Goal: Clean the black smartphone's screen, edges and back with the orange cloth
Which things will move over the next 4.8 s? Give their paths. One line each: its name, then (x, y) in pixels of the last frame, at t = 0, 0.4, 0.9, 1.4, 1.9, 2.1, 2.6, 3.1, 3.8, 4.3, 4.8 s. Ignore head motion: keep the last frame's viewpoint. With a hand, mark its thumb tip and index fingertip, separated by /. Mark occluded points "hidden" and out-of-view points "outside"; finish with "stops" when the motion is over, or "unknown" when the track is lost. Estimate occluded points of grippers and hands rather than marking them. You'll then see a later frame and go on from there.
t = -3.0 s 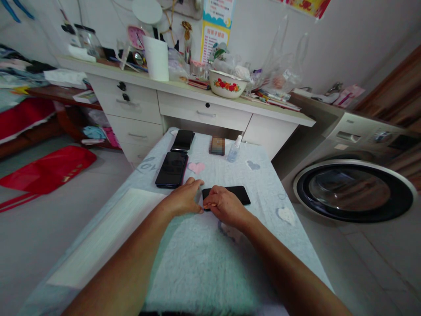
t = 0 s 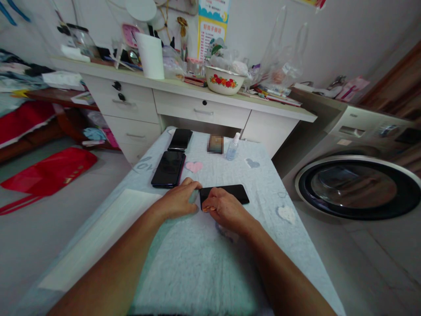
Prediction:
small orange cloth: (208, 208) (214, 208) (211, 207) (226, 192) (210, 199) (217, 195) (235, 187) (218, 196) (228, 198) (226, 193) (228, 190)
left hand: (194, 207)/(203, 191) (192, 206)/(203, 191) (191, 206)/(203, 191) (194, 209)/(203, 190) (202, 214)/(203, 191) stops
right hand: (209, 208)/(203, 212) (215, 207)/(211, 212) (211, 207)/(206, 211) (224, 192)/(222, 194) (211, 198)/(206, 199) (217, 193)/(213, 194) (234, 186)/(231, 188) (219, 196)/(213, 196) (227, 199)/(224, 200) (226, 193)/(222, 195) (227, 190)/(224, 192)

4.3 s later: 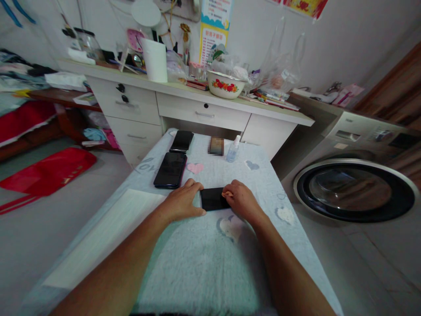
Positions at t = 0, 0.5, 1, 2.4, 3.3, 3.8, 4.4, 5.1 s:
small orange cloth: (227, 194) (229, 191) (239, 187) (247, 191) (245, 186) (234, 192) (238, 193) (234, 196)
right hand: (227, 194)/(223, 196) (228, 191)/(225, 193) (237, 186)/(236, 188) (245, 191)/(243, 191) (243, 186)/(240, 186) (233, 191)/(229, 192) (236, 192)/(233, 194) (233, 196)/(230, 197)

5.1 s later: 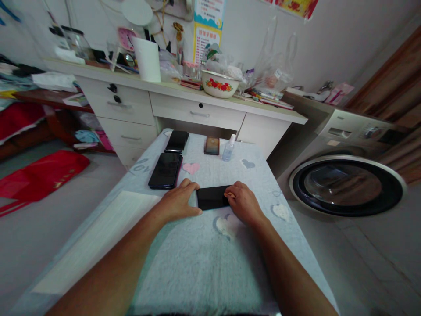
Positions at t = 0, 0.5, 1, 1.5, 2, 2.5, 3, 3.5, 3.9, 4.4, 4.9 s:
small orange cloth: (230, 195) (219, 202) (243, 193) (240, 187) (227, 196) (221, 204) (244, 196) (231, 196) (219, 204) (233, 202) (246, 199)
right hand: (229, 195)/(226, 196) (219, 202)/(215, 203) (240, 193)/(238, 194) (238, 187)/(236, 188) (227, 196)/(223, 197) (221, 204)/(216, 205) (241, 196)/(239, 198) (230, 196)/(227, 198) (219, 204)/(214, 205) (233, 204)/(230, 205) (244, 200)/(241, 201)

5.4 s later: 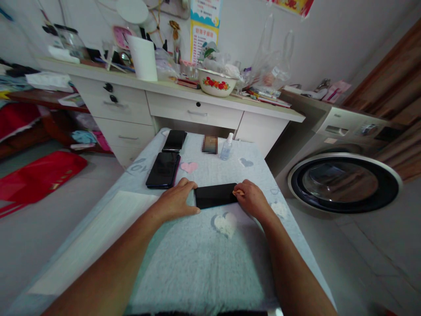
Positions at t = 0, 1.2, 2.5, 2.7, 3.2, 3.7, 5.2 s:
small orange cloth: (238, 192) (244, 193) (240, 183) (242, 185) (246, 192) (246, 197) (208, 207)
left hand: (198, 211)/(198, 190) (198, 211)/(198, 190) (197, 211)/(197, 190) (197, 211)/(197, 190) (198, 211)/(198, 190) (198, 211)/(198, 190) (189, 205)/(197, 190)
right hand: (236, 193)/(234, 194) (241, 194)/(239, 195) (238, 182)/(236, 184) (241, 184)/(238, 187) (246, 193)/(242, 196) (244, 198)/(243, 199) (207, 206)/(205, 208)

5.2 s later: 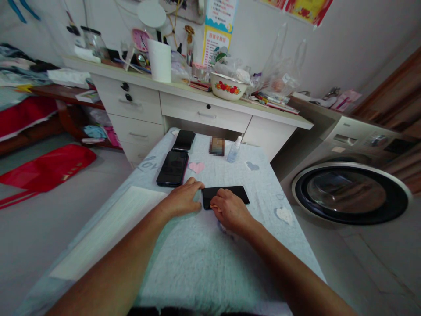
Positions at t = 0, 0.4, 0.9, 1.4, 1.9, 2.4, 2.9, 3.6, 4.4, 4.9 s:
small orange cloth: (216, 207) (227, 204) (219, 206) (206, 211) (205, 206) (208, 206) (212, 201) (219, 199) (217, 201) (223, 198)
left hand: (198, 205)/(206, 190) (198, 203)/(205, 191) (197, 196)/(205, 190) stops
right hand: (215, 206)/(212, 209) (227, 205)/(223, 206) (219, 207)/(216, 209) (205, 210)/(204, 212) (204, 203)/(203, 208) (205, 204)/(204, 207) (210, 200)/(208, 202) (217, 197)/(216, 198) (215, 200)/(214, 201) (222, 197)/(220, 198)

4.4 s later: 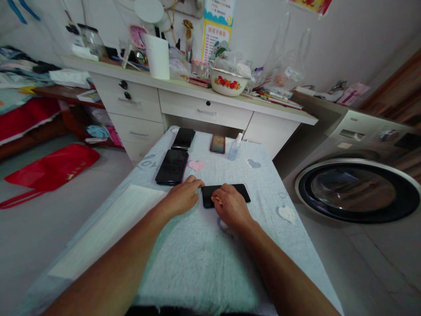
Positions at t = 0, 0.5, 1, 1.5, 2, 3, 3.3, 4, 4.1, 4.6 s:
small orange cloth: (216, 200) (223, 197) (220, 200) (230, 195) (233, 194) (237, 196) (247, 193) (242, 195) (239, 197) (224, 205)
right hand: (215, 199)/(213, 199) (222, 196)/(220, 197) (219, 198)/(217, 199) (228, 193)/(227, 195) (231, 193)/(229, 195) (236, 195)/(233, 197) (244, 192)/(242, 193) (242, 194)/(239, 196) (239, 196)/(235, 197) (223, 204)/(219, 204)

